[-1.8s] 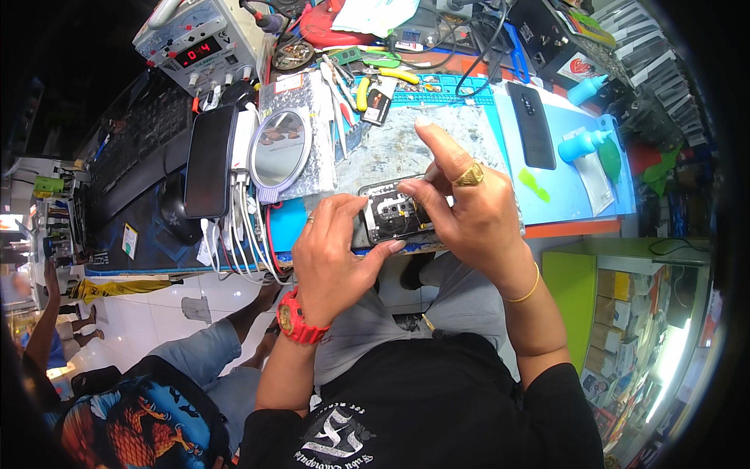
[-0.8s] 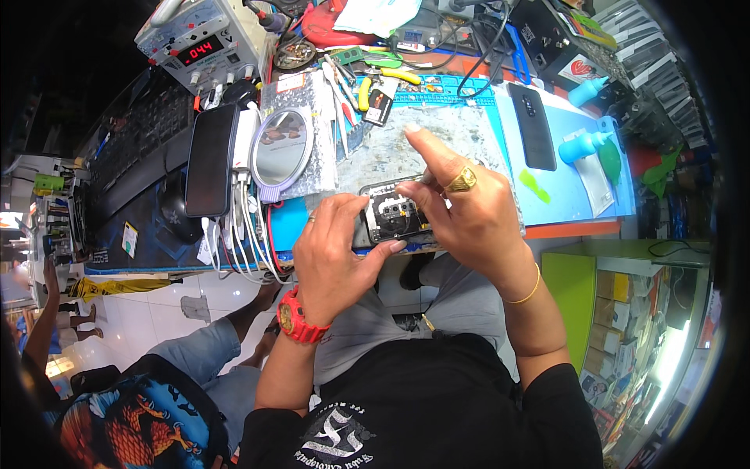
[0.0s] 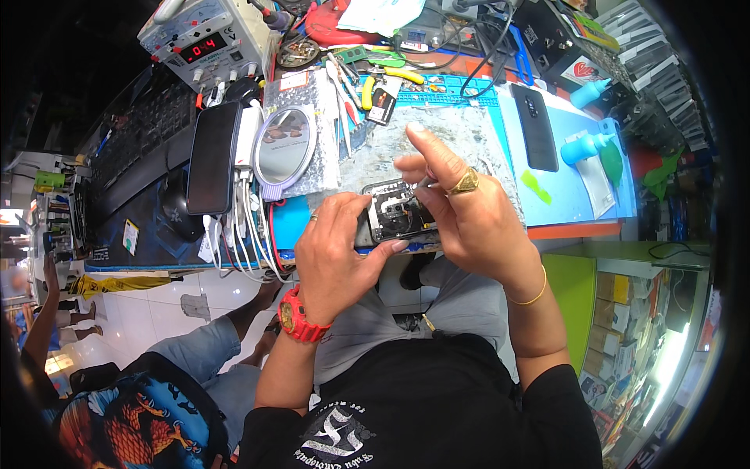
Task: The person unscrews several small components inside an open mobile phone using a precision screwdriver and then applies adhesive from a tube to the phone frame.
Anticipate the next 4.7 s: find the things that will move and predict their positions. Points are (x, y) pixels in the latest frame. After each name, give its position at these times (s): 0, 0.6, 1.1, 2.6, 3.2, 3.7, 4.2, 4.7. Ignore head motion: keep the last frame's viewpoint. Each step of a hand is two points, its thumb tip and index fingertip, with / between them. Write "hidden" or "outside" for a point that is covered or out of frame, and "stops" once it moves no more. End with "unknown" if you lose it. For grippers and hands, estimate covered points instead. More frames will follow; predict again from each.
silver precision screwdriver: (429, 178) (429, 176) (434, 177) (463, 154) (476, 179) (471, 168) (463, 164) (457, 168)
right hand: (419, 190)/(402, 136) (419, 192)/(406, 137) (417, 193)/(419, 134) (445, 154)/(482, 106) (461, 180)/(500, 127) (455, 173)/(501, 121) (448, 166)/(490, 117) (439, 174)/(478, 119)

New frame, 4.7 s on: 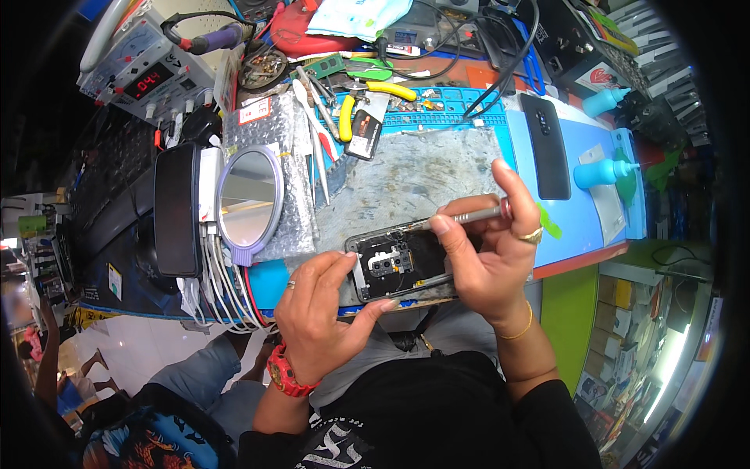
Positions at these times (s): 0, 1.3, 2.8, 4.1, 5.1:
silver precision screwdriver: (457, 219) (434, 223) (447, 188) (415, 237) (413, 250)
opened black mobile phone: (416, 258) (410, 260) (410, 259) (403, 264) (401, 266)
left hand: (387, 301)/(352, 257) (390, 297)/(354, 263) (389, 298)/(354, 263) (365, 284)/(346, 264) (362, 279)/(347, 280)
right hand: (435, 223)/(485, 157) (413, 231)/(414, 166) (424, 195)/(460, 121) (395, 249)/(435, 157) (390, 267)/(432, 165)

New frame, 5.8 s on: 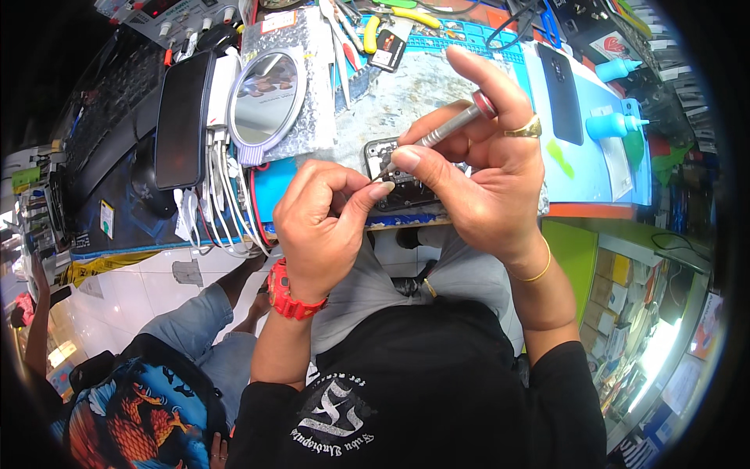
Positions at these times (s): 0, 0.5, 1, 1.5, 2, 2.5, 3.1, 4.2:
silver precision screwdriver: (436, 136) (428, 162) (419, 127) (394, 122) (389, 127) (456, 88) (446, 91) (441, 165)
left hand: (382, 187)/(362, 186) (389, 196)/(359, 178) (405, 217)/(370, 175) (401, 216)/(376, 177) (400, 215)/(376, 178) (405, 218)/(378, 176) (402, 216)/(376, 177) (400, 216)/(375, 181)
right hand: (400, 160)/(444, 44) (403, 174)/(430, 76) (398, 144)/(407, 64) (385, 132)/(353, 61) (385, 143)/(351, 75) (432, 97)/(461, 22) (424, 101)/(448, 27) (419, 174)/(460, 96)

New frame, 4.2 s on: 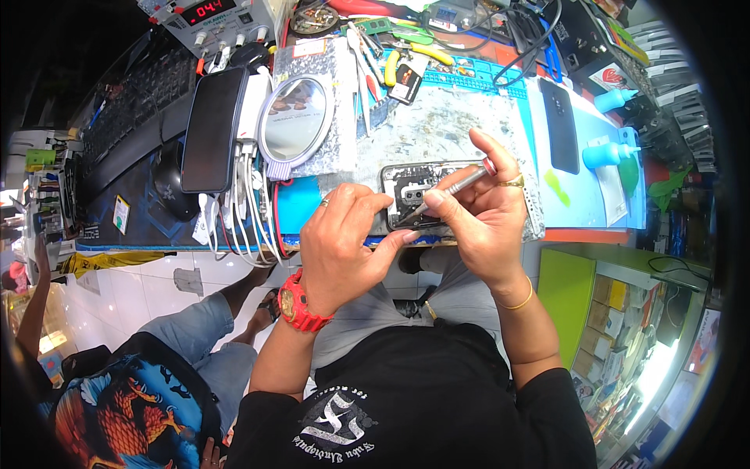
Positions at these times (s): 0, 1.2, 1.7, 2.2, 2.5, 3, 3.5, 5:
silver precision screwdriver: (449, 191) (438, 220) (413, 228) (415, 223) (408, 227) (494, 176) (474, 144) (483, 175)
left hand: (408, 237)/(388, 203) (396, 229)/(389, 203) (393, 229)/(391, 204) (395, 229)/(389, 203) (402, 227)/(391, 203) (405, 231)/(390, 203) stops
right hand: (428, 198)/(468, 129) (406, 226)/(442, 179) (408, 234)/(404, 186) (401, 229)/(398, 177) (396, 233)/(395, 189) (455, 181)/(512, 122) (453, 149)/(499, 91) (465, 175)/(511, 121)

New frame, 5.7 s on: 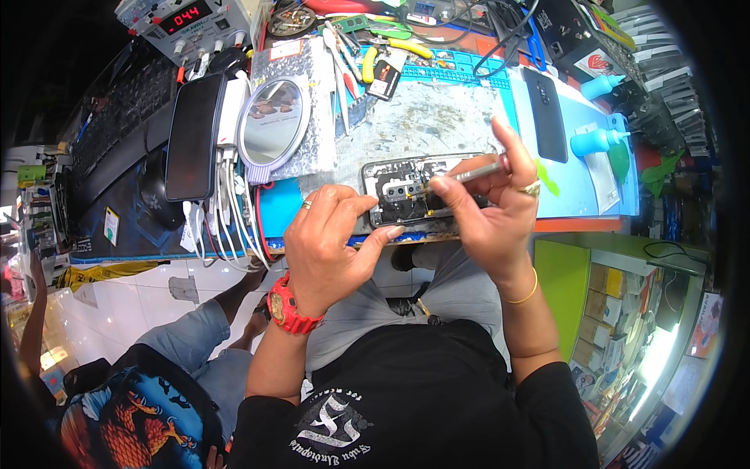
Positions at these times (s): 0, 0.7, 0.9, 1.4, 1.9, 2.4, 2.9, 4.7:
silver precision screwdriver: (463, 177) (427, 186) (427, 188) (431, 185) (432, 185) (485, 154) (450, 116) (479, 185)
right hand: (434, 185)/(483, 117) (420, 195)/(404, 136) (417, 198)/(402, 137) (419, 197)/(409, 132) (415, 199)/(410, 136) (454, 162)/(497, 89) (435, 124)/(469, 61) (468, 192)/(501, 130)

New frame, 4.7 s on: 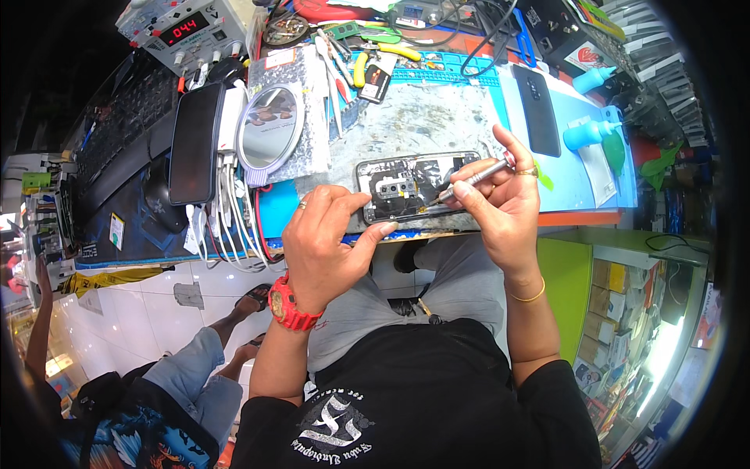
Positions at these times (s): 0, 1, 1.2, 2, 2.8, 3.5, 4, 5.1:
silver precision screwdriver: (471, 182) (446, 207) (444, 207) (443, 210) (448, 207) (420, 108) (449, 172) (441, 183)
right hand: (460, 188)/(491, 127) (427, 219)/(430, 162) (432, 215)/(435, 163) (428, 222)/(427, 170) (430, 213)/(435, 168) (405, 117)/(428, 53) (436, 180)/(470, 113) (431, 192)/(461, 122)

